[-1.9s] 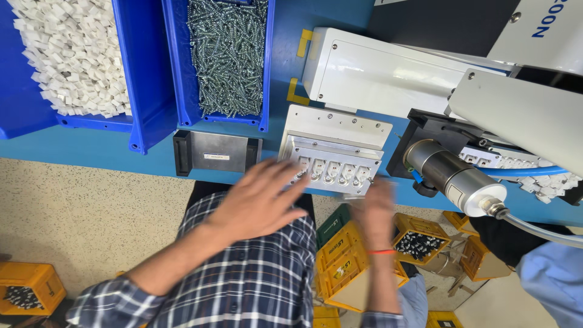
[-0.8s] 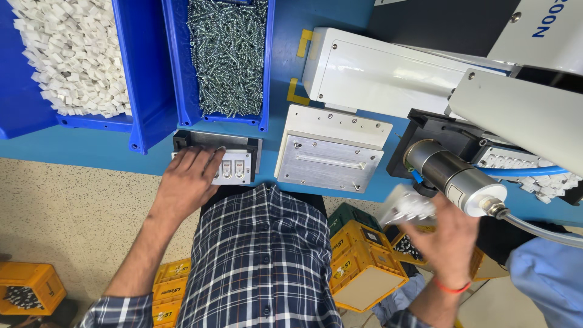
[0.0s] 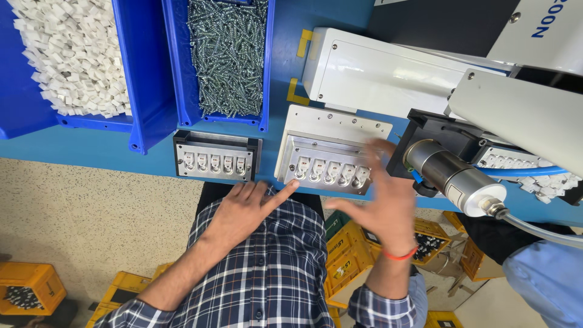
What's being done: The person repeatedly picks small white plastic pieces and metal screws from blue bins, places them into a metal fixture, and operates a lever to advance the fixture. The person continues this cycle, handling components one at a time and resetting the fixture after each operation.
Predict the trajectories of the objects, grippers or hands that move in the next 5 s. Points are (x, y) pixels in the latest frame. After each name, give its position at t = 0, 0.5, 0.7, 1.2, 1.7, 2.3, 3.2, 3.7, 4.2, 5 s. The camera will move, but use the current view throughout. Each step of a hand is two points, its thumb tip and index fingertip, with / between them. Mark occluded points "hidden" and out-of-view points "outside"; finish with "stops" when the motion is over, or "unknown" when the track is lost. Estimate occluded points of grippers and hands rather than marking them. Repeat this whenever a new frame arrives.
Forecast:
handful of metal screws: hidden hidden hidden hidden (221, 83) (212, 85) (191, 210) (196, 200) (161, 184) (171, 187)
left hand: (259, 199)/(291, 183) (249, 204)/(237, 174) (238, 165)/(232, 139) (245, 88)/(247, 77) (209, 73)/(225, 77) (201, 81)/(214, 91) (194, 211)/(196, 206) (195, 204)/(194, 200) (160, 189)/(162, 186) (169, 190)/(172, 189)
right hand: (336, 201)/(367, 154) (498, 110)/(512, 100) (499, 107)/(510, 97) (381, 204)/(391, 199) (328, 210)/(332, 206) (287, 217)/(290, 212) (203, 225)/(208, 217) (204, 229)/(204, 223) (243, 179)/(246, 174) (243, 172)/(245, 168)

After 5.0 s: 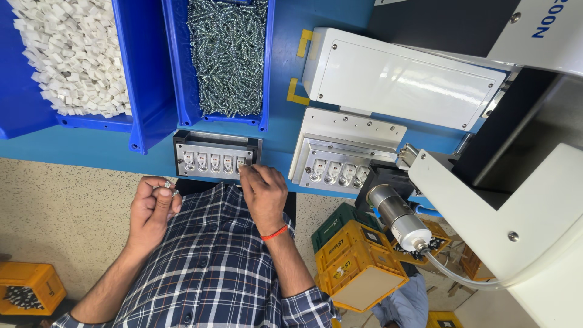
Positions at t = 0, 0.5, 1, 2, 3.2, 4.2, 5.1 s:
handful of metal screws: (169, 187) (168, 187) (170, 188) (159, 185) (179, 186) (165, 164) (170, 193)
left hand: (167, 191)/(170, 189) (166, 191)/(170, 189) (168, 192)/(173, 190) (155, 186)/(170, 192) (176, 187)/(186, 197) (160, 166)/(171, 170) (171, 181)/(184, 177)
right hand: (241, 172)/(243, 168) (240, 169)/(242, 165) (242, 178)/(237, 158) (226, 173)/(228, 167) (186, 202)/(184, 192) (212, 179)/(214, 174) (203, 180)/(204, 174)

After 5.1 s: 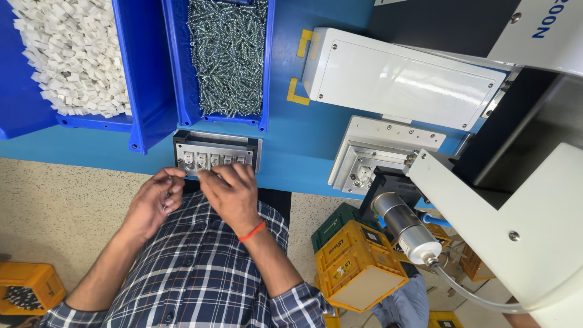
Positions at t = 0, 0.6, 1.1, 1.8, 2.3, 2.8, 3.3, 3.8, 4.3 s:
handful of metal screws: (169, 193) (156, 187) (145, 181) (125, 198) (109, 199) (104, 200) (105, 202) (135, 201) hidden
left hand: (170, 182)/(182, 177) (174, 196)/(174, 165) (152, 186)/(151, 171) (114, 189)/(113, 182) (99, 189)/(100, 183) (93, 188)/(95, 183) (93, 191)/(95, 186) (94, 207)/(125, 179) (128, 80)/(114, 55)
right hand: (202, 181)/(202, 174) (182, 193)/(173, 187) (187, 178)/(188, 171) (188, 167)/(187, 162) (186, 166)/(188, 164) (186, 165)/(192, 162) (188, 166)/(190, 164) (186, 187)/(196, 173) (232, 205)/(237, 195)

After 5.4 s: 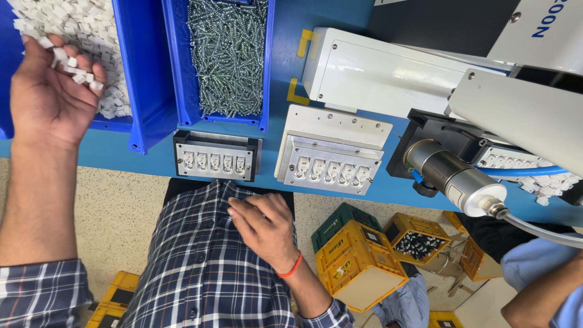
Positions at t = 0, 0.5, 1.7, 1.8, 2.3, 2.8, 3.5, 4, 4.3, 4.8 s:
handful of small white plastic pieces: (69, 64) (47, 62) (158, 196) (159, 195) (160, 193) (171, 193) (177, 191) (169, 191) (175, 184) (175, 190)
left hand: (28, 46)/(58, 57) (23, 49)/(52, 61) (153, 190)/(166, 189) (156, 189)/(168, 186) (154, 186)/(167, 185) (169, 183)/(184, 183) (178, 183)/(195, 177) (168, 181)/(180, 178) (168, 183)/(181, 178) (179, 189)/(188, 188)
right hand: (230, 212)/(233, 202) (206, 218)/(214, 202) (245, 176)/(247, 168) (243, 175)/(243, 167) (238, 168)/(239, 163) (235, 166)/(236, 159) (220, 179)/(217, 172) (225, 168)/(225, 162) (226, 165)/(225, 160) (185, 200)/(185, 191)

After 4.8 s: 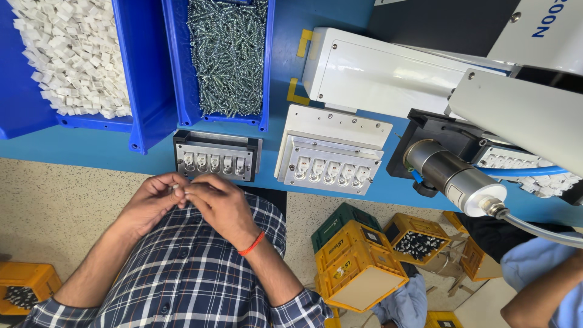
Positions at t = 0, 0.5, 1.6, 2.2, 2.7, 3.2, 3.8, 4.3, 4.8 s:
handful of small white plastic pieces: (176, 189) (170, 194) (170, 183) (158, 187) (159, 179) (141, 179) (79, 154) hidden hidden
left hand: (180, 187)/(189, 186) (169, 181)/(183, 183) (171, 182)/(183, 182) (153, 177)/(166, 175) (158, 182)/(165, 170) (138, 174)/(152, 159) (81, 151)/(76, 149) (181, 172)/(177, 152) (181, 177)/(176, 157)
right hand: (186, 198)/(186, 189) (215, 165)/(215, 160) (189, 182)/(189, 176) (200, 163)/(199, 159) (174, 181)/(177, 165) (179, 175)/(177, 170) (185, 159)/(183, 156) (186, 159)/(186, 156) (215, 180)/(220, 163)

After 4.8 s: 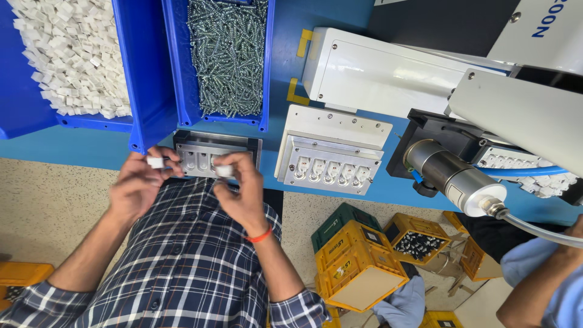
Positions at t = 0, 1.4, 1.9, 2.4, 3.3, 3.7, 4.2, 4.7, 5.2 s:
metal five-slot fixture plate: (215, 162) (215, 162) (215, 162) (213, 163) (389, 161) (503, 160) (506, 161) (509, 162) (514, 163)
metal five-slot fixture plate: (331, 171) (331, 171) (331, 171) (331, 171) (332, 173) (275, 212) (215, 166) stops
metal five-slot fixture plate: (514, 160) (514, 160) (514, 160) (514, 160) (514, 160) (465, 183) (401, 212) (328, 178) (330, 174)
bunch of white plastic assemblies: (156, 162) (125, 176) hidden hidden hidden hidden hidden hidden hidden
left hand: (182, 177)/(177, 157) (100, 160)/(124, 162) (35, 146)/(41, 127) (204, 160)/(192, 139) (325, 170)/(344, 152) (256, 211)/(277, 187) (214, 185)/(222, 148) (219, 181)/(224, 143) (216, 171)/(225, 140)
right hand: (216, 180)/(221, 163) (214, 177)/(219, 169) (241, 157)/(239, 146) (576, 191)/outside (439, 194)/(445, 188) (512, 156)/(512, 145) (385, 220)/(408, 189) (321, 196)/(322, 151) (313, 199)/(323, 145)

